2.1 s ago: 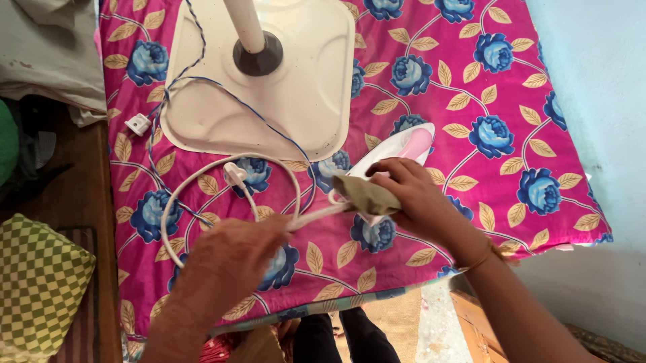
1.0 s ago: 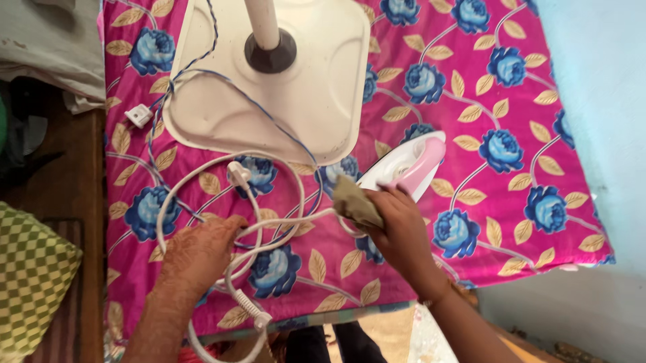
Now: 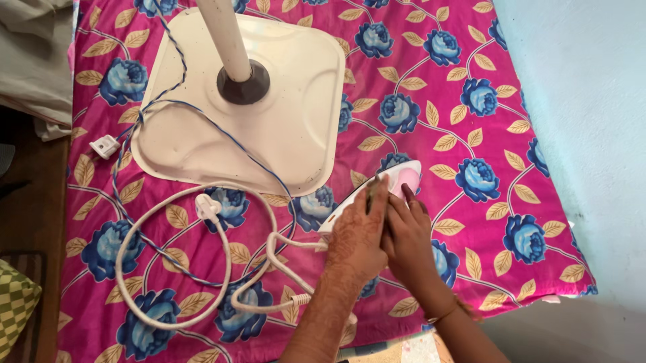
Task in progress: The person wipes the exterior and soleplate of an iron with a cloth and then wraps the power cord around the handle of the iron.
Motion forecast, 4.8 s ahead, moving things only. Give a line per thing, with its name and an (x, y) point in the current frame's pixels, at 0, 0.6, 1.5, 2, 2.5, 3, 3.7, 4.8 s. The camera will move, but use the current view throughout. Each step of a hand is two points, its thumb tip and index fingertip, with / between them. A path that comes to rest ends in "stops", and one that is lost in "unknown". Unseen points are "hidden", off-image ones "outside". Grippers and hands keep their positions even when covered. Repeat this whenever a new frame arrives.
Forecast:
white and pink iron: (371, 207) (373, 205) (380, 205) (380, 207) (382, 198) (370, 189) (368, 205) (371, 208)
olive green cloth: (376, 194) (383, 184) (415, 207) (410, 195) (387, 206) (368, 163) (379, 182) (353, 199)
left hand: (379, 236)/(377, 179) (386, 235)/(379, 193) (407, 223)/(409, 168) (407, 210)/(409, 164) (381, 226)/(367, 190) (412, 190)/(416, 150) (382, 198)/(373, 184) (361, 218)/(332, 193)
right hand: (385, 217)/(380, 188) (391, 206)/(388, 183) (413, 213)/(413, 189) (412, 211)/(415, 190) (391, 216)/(388, 192) (407, 178)/(408, 166) (374, 184)/(377, 179) (350, 200)/(345, 191)

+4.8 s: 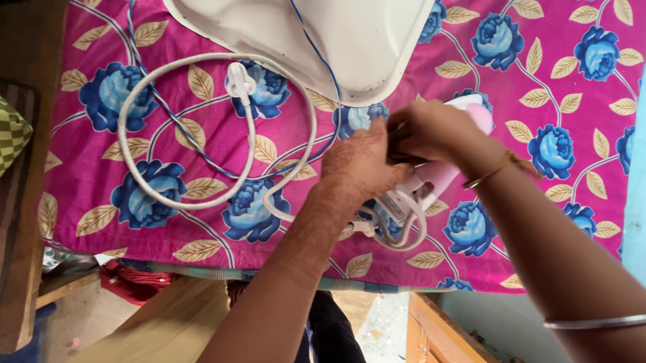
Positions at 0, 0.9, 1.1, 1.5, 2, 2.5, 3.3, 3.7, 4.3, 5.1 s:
white and pink iron: (429, 161) (444, 164) (440, 155) (437, 155) (443, 155) (450, 153) (454, 157) (446, 158) (453, 149) (458, 147)
olive green cloth: (402, 144) (512, 134) (516, 147) (507, 124) (507, 163) (452, 204) (505, 167) (489, 173) (466, 182) (456, 188)
left hand: (413, 169)/(383, 129) (487, 176)/(490, 133) (512, 161)/(520, 119) (504, 158)/(517, 115) (506, 159)/(538, 116) (507, 159)/(540, 118) (512, 156)/(544, 119) (504, 165)/(502, 157) (454, 219)/(479, 180) (436, 249)/(448, 200)
right hand: (400, 143)/(395, 131) (524, 129)/(529, 114) (507, 151)/(516, 135) (514, 122)/(508, 116) (502, 155)/(504, 144) (483, 169)/(490, 167) (491, 164)/(500, 160) (467, 175)/(491, 166) (463, 196)/(468, 183) (447, 196)/(452, 183)

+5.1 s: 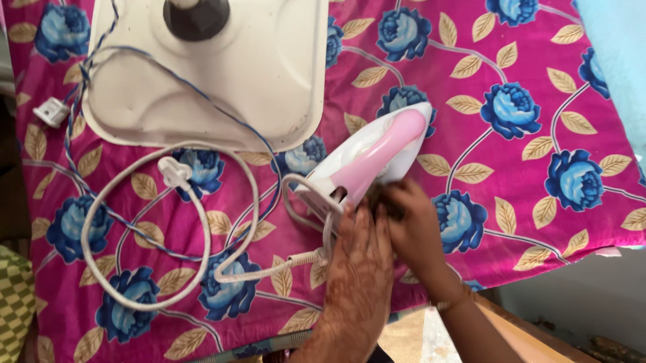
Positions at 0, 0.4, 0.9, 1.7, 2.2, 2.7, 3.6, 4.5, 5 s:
white and pink iron: (365, 161) (358, 165) (339, 169) (340, 177) (342, 185) (358, 204) (347, 215) (361, 218) (358, 220)
olive green cloth: (384, 199) (372, 199) (373, 202) (378, 155) (390, 164) (414, 215) (389, 208) (386, 226) (390, 216)
left hand: (385, 266)/(376, 214) (360, 283)/(361, 231) (344, 258)/(332, 212) (349, 231)/(325, 188) (328, 224)/(323, 179) (365, 183)/(344, 151) (368, 186)/(358, 133) (378, 195)/(377, 137) (379, 200)/(374, 134)
right hand: (378, 209)/(378, 195) (372, 208)/(367, 186) (380, 201)/(378, 174) (372, 135)/(375, 126) (387, 139)/(391, 137) (412, 185)/(416, 184) (383, 190)/(381, 169) (384, 208)/(385, 194) (384, 194)/(382, 183)

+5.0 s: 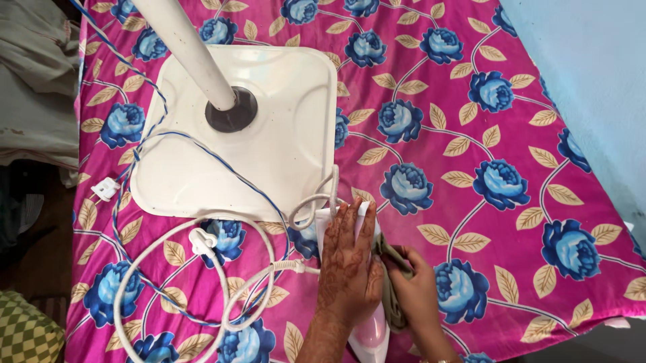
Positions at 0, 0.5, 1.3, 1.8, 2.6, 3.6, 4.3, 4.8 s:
white and pink iron: (355, 282) (354, 278) (348, 276) (350, 276) (351, 275) (352, 282) (355, 259) (366, 258)
olive green cloth: (393, 277) (391, 258) (390, 256) (389, 241) (387, 215) (397, 307) (415, 316) (430, 297)
left hand: (375, 263)/(367, 202) (374, 263)/(369, 202) (376, 260)/(364, 199) (376, 256)/(364, 198) (375, 253)/(364, 195) (373, 251)/(369, 201) (381, 233)/(378, 222) (416, 273)/(378, 214)
right hand: (386, 254)/(384, 243) (383, 234)/(381, 226) (384, 247)/(389, 239) (388, 246)/(394, 236) (383, 212)/(386, 208) (395, 298)/(399, 287) (431, 304)/(435, 295) (445, 280)/(446, 265)

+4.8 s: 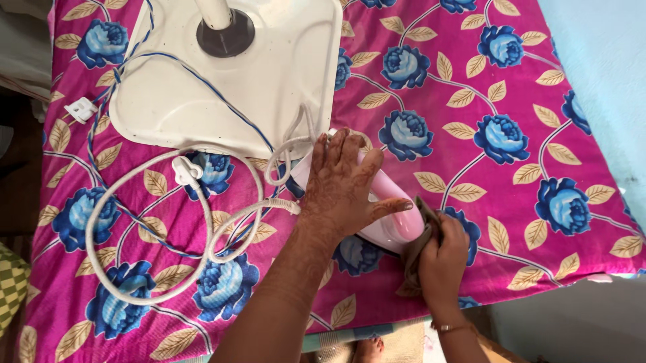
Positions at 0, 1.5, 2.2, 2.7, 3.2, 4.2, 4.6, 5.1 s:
white and pink iron: (363, 197) (376, 204) (374, 202) (371, 202) (366, 198) stops
olive green cloth: (419, 245) (378, 236) (436, 191) (431, 196) (424, 201) (376, 238) (370, 249) (370, 253)
left hand: (411, 211)/(379, 155) (415, 202)/(365, 190) (411, 198)/(366, 197) (410, 199)/(365, 197) (410, 193)/(366, 193) (402, 185)/(406, 153) stops
right hand: (435, 229)/(437, 216) (395, 235)/(412, 226) (443, 193)/(451, 184) (441, 194)/(447, 179) (436, 196)/(441, 180) (388, 235)/(385, 199) (388, 232)/(389, 191) (385, 232)/(394, 192)

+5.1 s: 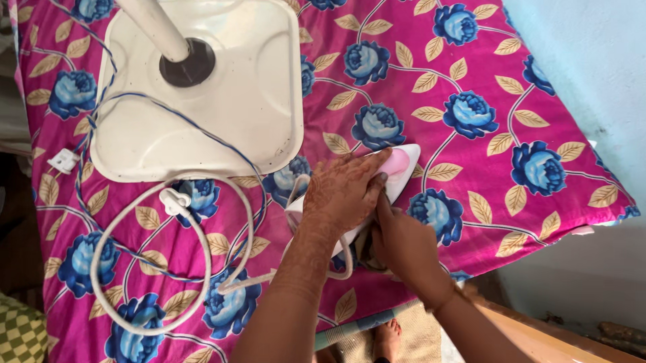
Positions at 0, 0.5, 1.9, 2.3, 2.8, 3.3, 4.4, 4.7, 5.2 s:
white and pink iron: (355, 194) (357, 197) (351, 180) (351, 169) (347, 170) (352, 168) (345, 188) (336, 187) (339, 189)
olive green cloth: (369, 248) (357, 247) (373, 250) (392, 253) (407, 233) (398, 240) (435, 203) (418, 226) (420, 222)
left hand: (382, 179)/(385, 150) (385, 182)/(389, 151) (376, 154)/(367, 127) (371, 158)/(359, 129) (384, 216)/(364, 165) (413, 207)/(389, 162) (423, 202)/(391, 154) (418, 200)/(387, 150) (418, 187)/(383, 151)
right hand: (380, 225)/(381, 186) (361, 258)/(361, 224) (354, 259)/(378, 227) (391, 246)/(404, 231) (399, 221)/(414, 212) (409, 236)/(424, 216) (449, 184)/(441, 177) (421, 197)/(415, 187) (418, 188)/(415, 179)

